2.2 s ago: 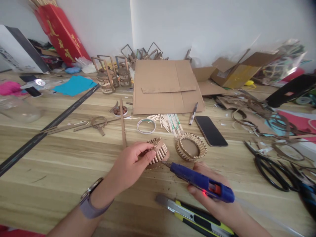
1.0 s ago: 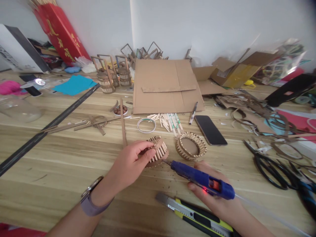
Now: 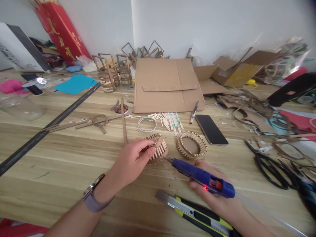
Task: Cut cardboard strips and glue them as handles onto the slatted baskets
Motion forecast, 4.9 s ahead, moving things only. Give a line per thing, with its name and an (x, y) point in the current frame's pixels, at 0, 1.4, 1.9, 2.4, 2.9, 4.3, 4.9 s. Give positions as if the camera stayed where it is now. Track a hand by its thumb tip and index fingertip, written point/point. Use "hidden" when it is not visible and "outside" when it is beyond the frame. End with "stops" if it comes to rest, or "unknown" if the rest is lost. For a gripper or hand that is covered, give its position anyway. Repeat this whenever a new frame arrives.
blue hot glue gun: (203, 177) (201, 177) (202, 176) (202, 175) (202, 175) (268, 184) (246, 169)
left hand: (155, 146)/(159, 147) (156, 147)/(159, 150) (155, 147)/(159, 148) (155, 147)/(158, 151) (156, 148)/(159, 150) (156, 162)/(160, 162) (127, 135)/(122, 142)
right hand: (187, 177)/(197, 185) (186, 177)/(199, 187) (187, 175)/(200, 186) (187, 175)/(201, 185) (187, 175)/(201, 185) (275, 208)/(254, 188) unknown

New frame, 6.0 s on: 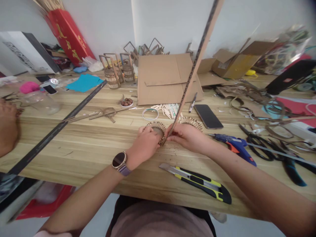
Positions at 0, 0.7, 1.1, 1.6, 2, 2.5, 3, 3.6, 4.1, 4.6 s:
round slatted basket: (156, 132) (155, 130) (157, 130) (157, 130) (156, 130) (157, 129) (160, 133) (168, 139) stops
round slatted basket: (191, 124) (191, 124) (191, 124) (191, 124) (191, 124) (191, 124) (189, 127) (177, 121) (169, 126) (171, 127)
long cardboard strip: (193, 76) (191, 76) (198, 79) (175, 76) (170, 75) (171, 74) (163, 74) (214, 60) (227, 72) (230, 79)
left hand: (158, 144)/(159, 143) (166, 142)/(162, 140) (165, 141)/(162, 142) (163, 142)/(160, 144) (163, 142)/(160, 144) (162, 143)/(160, 144) (163, 146)/(160, 147) (171, 150)/(167, 142) (161, 139)/(162, 122) (162, 134)/(166, 135)
right hand: (168, 138)/(165, 138) (166, 137)/(165, 137) (164, 138)/(161, 138) (162, 138)/(160, 141) (161, 138)/(161, 141) (161, 139)/(161, 140) (193, 135)/(194, 138) (181, 130)/(183, 134) (175, 136)/(174, 139) (186, 135)/(179, 135)

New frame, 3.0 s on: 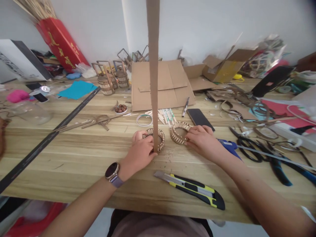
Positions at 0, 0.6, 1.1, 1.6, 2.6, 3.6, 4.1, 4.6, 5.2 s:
round slatted basket: (154, 140) (162, 145) (158, 147) (159, 145) hidden hidden hidden hidden hidden
round slatted basket: (182, 133) (170, 126) (161, 133) (162, 132) hidden (168, 120) stops
long cardboard strip: (154, 82) (199, 71) (212, 83) (215, 90) (215, 83) (197, 71) (211, 65) (214, 66) (209, 64)
left hand: (157, 153)/(155, 154) (164, 157)/(161, 149) (155, 147)/(155, 129) (155, 142)/(159, 142) unknown
right hand: (187, 141)/(187, 143) (174, 137)/(176, 140) (168, 143)/(167, 146) (178, 142)/(171, 142) (174, 149)/(170, 143) (192, 131)/(179, 130) (206, 137)/(181, 121) (189, 136)/(170, 136) (179, 127)/(166, 134)

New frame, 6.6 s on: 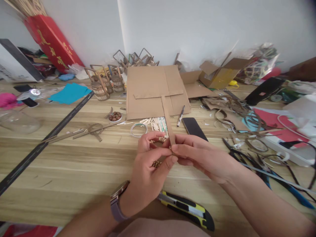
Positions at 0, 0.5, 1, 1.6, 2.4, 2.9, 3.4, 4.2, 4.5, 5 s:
long cardboard strip: (169, 126) (169, 116) (166, 127) (148, 137) (151, 136) (153, 135) (149, 139) (141, 141) (139, 141) (136, 141)
left hand: (175, 154)/(177, 159) (167, 147)/(166, 156) (142, 142)/(137, 155) (140, 142)/(133, 155) (134, 142)/(128, 157) (127, 143)/(122, 156) (123, 141)/(114, 156) (122, 138)/(115, 151) (153, 134)/(145, 141) (157, 138)/(156, 142)
right hand: (168, 146)/(173, 153) (171, 146)/(166, 139) (166, 166)/(158, 155) (154, 135)/(149, 133) (173, 137)/(162, 140) (162, 158)/(151, 156) (167, 168)/(159, 166) (159, 137)/(156, 136) (159, 136)/(155, 136) (157, 135)/(154, 135)

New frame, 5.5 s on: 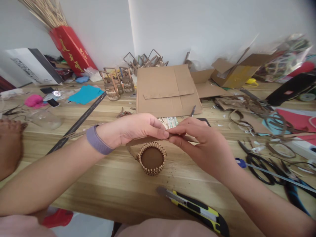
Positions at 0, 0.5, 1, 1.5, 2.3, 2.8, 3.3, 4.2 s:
left hand: (170, 139)/(168, 142) (175, 142)/(167, 143) (176, 141)/(166, 143) (142, 134)/(139, 134) (172, 139)/(162, 147) (172, 140)/(162, 147) (173, 140)/(163, 148) (136, 108)/(145, 120)
right hand: (170, 135)/(166, 135) (169, 139)/(168, 136) (170, 140)/(169, 136) (170, 139)/(169, 136) (169, 143)/(169, 141) (166, 145)/(167, 141) (169, 139)/(171, 141) (173, 137)/(173, 135)

